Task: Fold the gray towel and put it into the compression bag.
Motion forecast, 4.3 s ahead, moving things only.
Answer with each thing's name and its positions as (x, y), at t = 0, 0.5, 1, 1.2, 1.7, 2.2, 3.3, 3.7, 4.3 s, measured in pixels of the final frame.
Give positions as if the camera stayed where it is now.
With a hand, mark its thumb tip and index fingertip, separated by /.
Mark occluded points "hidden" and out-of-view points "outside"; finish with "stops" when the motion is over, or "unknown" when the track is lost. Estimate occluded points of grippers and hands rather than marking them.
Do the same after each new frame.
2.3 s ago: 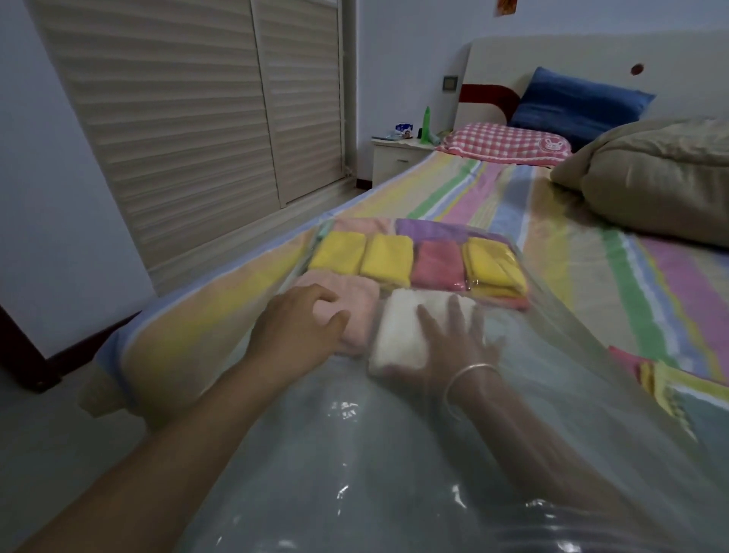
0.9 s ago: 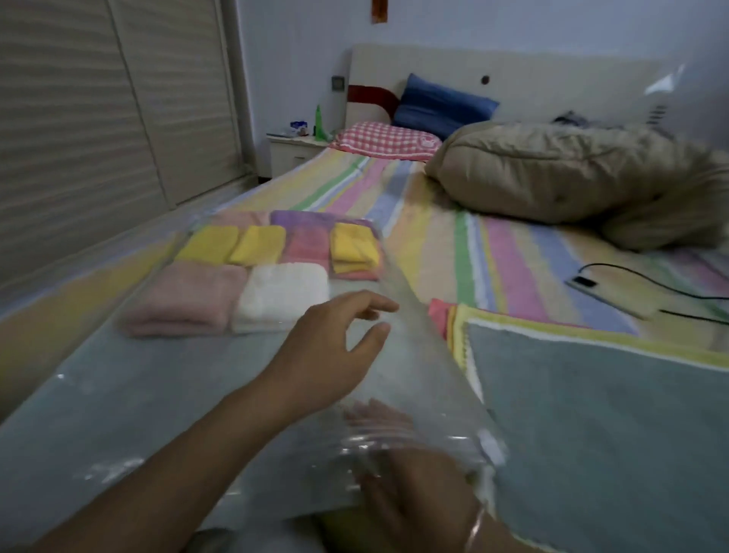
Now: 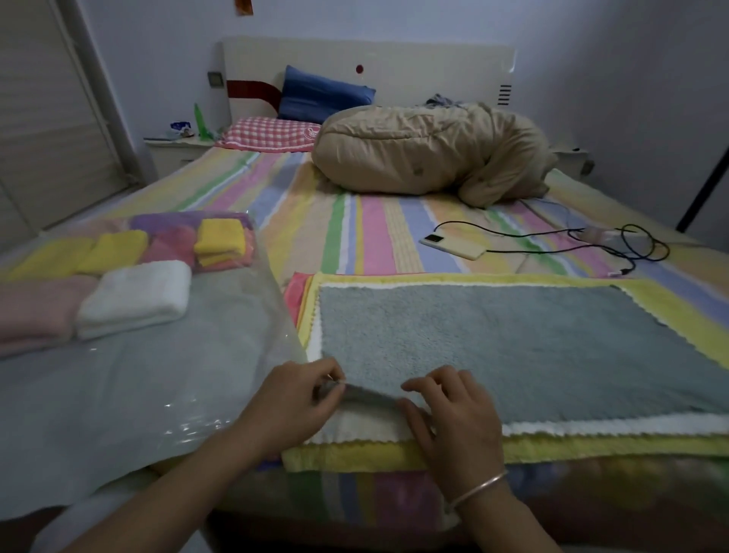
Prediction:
gray towel: (501, 348) (488, 334) (467, 341) (435, 340) (429, 348) (432, 354) (421, 350) stops
left hand: (347, 384)/(344, 390) (326, 359)/(328, 374) (339, 372)/(343, 379) (334, 380)/(347, 386) (368, 435)/(363, 410) (389, 329)/(385, 297) (343, 272)/(333, 284) (346, 300)/(348, 265) (386, 351)/(381, 318)
right hand: (403, 396)/(404, 392) (577, 375)/(605, 352) (623, 358)/(644, 332) (486, 393)/(477, 375) (425, 412)/(422, 390) (397, 427)/(391, 414) (363, 402)/(337, 381) (403, 422)/(382, 401) (541, 398)/(539, 392)

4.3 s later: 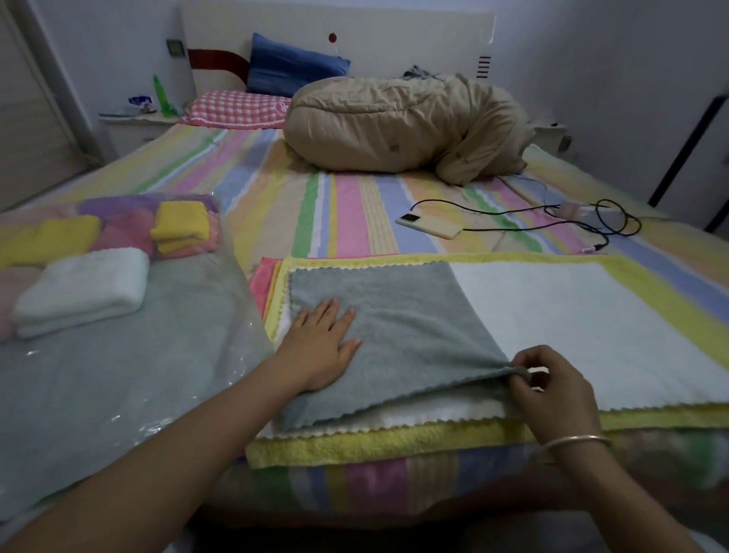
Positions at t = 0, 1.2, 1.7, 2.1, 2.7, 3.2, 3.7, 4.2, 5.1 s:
gray towel: (393, 336) (385, 334) (386, 334) (389, 338) (384, 329) (394, 314) (378, 298) (381, 296) (394, 293)
clear plastic compression bag: (114, 342) (114, 342) (85, 345) (85, 345) (111, 347) stops
left hand: (357, 336)/(352, 302) (282, 371)/(312, 374) (319, 328)/(287, 328) (307, 326)/(275, 324) (404, 405)/(401, 380) (313, 333)/(313, 325) (306, 264)/(296, 277) (323, 278)/(313, 282) (389, 296)/(383, 265)
right hand: (512, 378)/(509, 372) (383, 388)/(397, 401) (379, 393)/(393, 405) (385, 396)/(393, 407) (494, 391)/(476, 369) (478, 285)/(486, 309) (443, 252)/(446, 267) (451, 275)/(454, 290) (443, 285)/(438, 266)

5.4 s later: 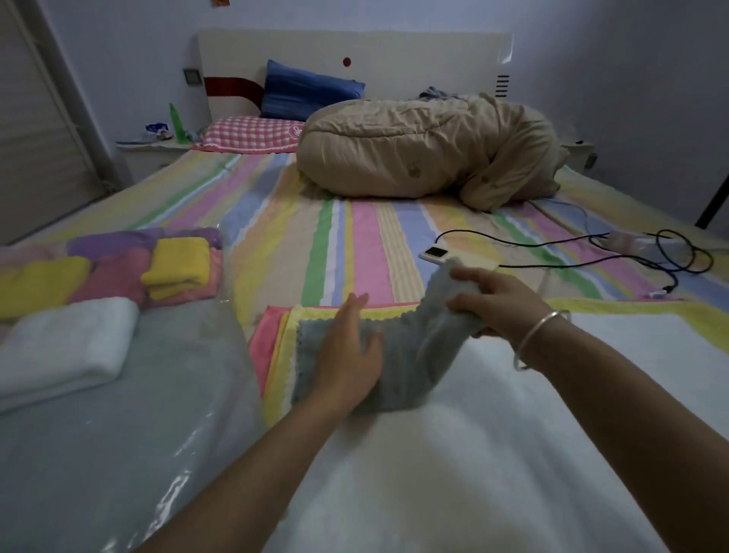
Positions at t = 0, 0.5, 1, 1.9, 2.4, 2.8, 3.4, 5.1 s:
gray towel: (404, 353) (332, 366) (349, 359) (369, 408) (367, 389) (119, 435) outside (170, 313)
clear plastic compression bag: (108, 399) (108, 399) (108, 399) (108, 399) (108, 399) (45, 417) (65, 412) (52, 424)
left hand: (378, 322)/(367, 294) (315, 332)/(320, 337) (324, 321)/(315, 281) (307, 437)/(316, 381) outside/(132, 505) outside outside outside
right hand: (448, 297)/(448, 267) (321, 337)/(318, 311) (363, 332)/(389, 338) (372, 406)/(388, 374) (373, 412)/(397, 380) (126, 474)/(160, 400) outside (131, 321)/(167, 311)

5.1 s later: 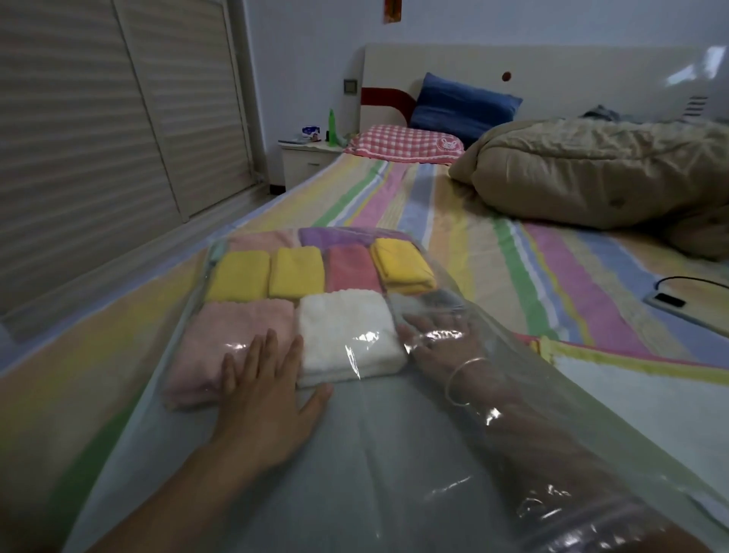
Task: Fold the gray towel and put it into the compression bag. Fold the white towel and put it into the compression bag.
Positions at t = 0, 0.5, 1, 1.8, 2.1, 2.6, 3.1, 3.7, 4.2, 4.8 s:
gray towel: (433, 319) (432, 320) (452, 345) stops
white towel: (666, 416) (666, 416) (666, 416) (666, 416) outside (662, 447) (620, 437) (603, 435) (608, 444) (613, 454)
clear plastic compression bag: (342, 399) (342, 399) (350, 424) (299, 402) (334, 385) stops
left hand: (324, 382)/(296, 326) (333, 392)/(302, 331) (588, 419)/(581, 378) outside/(624, 510) outside (716, 542)/(710, 542) (695, 550)/outside outside (658, 548)/outside outside
right hand: (402, 321)/(403, 312) (408, 347)/(425, 310) (525, 530)/(505, 491) outside outside outside outside outside outside outside

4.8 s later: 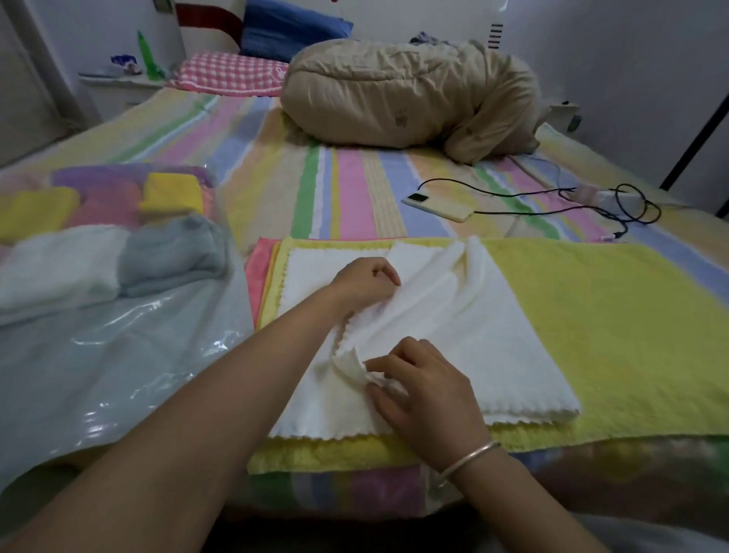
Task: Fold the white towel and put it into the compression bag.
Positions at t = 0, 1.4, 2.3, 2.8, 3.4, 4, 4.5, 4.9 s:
white towel: (421, 331) (412, 329) (404, 368) (379, 334) (386, 306) (415, 346) (401, 340) (409, 342)
left hand: (386, 289)/(401, 284) (306, 278)/(297, 246) (350, 278)/(363, 255) (458, 443)/(435, 405) (293, 391)/(309, 369) (316, 327)/(327, 333) (323, 281)/(308, 290) (361, 277)/(361, 251)
right hand: (372, 384)/(369, 372) (327, 351)/(321, 336) (458, 278)/(451, 253) (534, 417)/(511, 355) (532, 311)/(523, 327) (565, 304)/(568, 332) (495, 274)/(497, 289) (502, 293)/(523, 334)

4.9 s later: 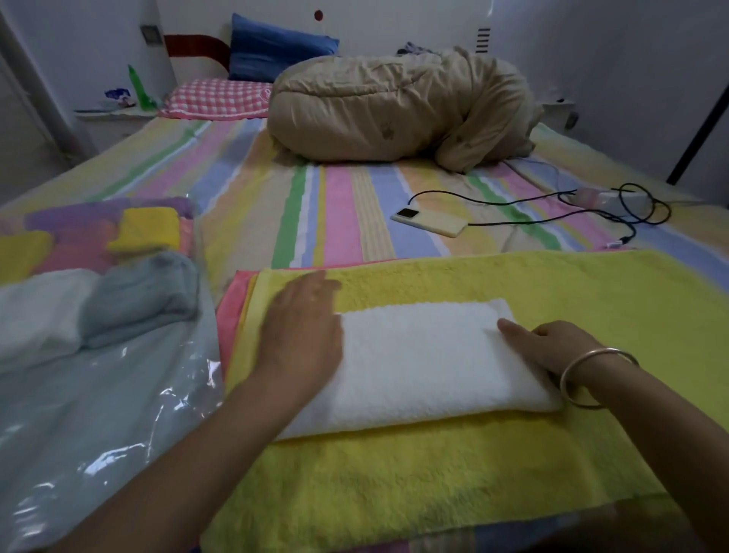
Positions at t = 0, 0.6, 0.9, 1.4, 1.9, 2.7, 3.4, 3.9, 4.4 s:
white towel: (410, 365) (364, 364) (319, 369) (326, 365) (350, 381) (14, 427) outside outside outside
clear plastic compression bag: (91, 365) (91, 365) (91, 365) (91, 365) (91, 365) (8, 394) (8, 385) outside outside
left hand: (337, 314)/(338, 283) (334, 311)/(353, 303) (253, 312)/(284, 339) (293, 324)/(252, 278) (338, 384)/(326, 325) outside outside outside outside
right hand: (498, 318)/(525, 364) (357, 294)/(380, 283) (245, 365)/(275, 336) (340, 343)/(364, 363) (332, 380)/(373, 337) (23, 481)/(64, 395) outside unknown

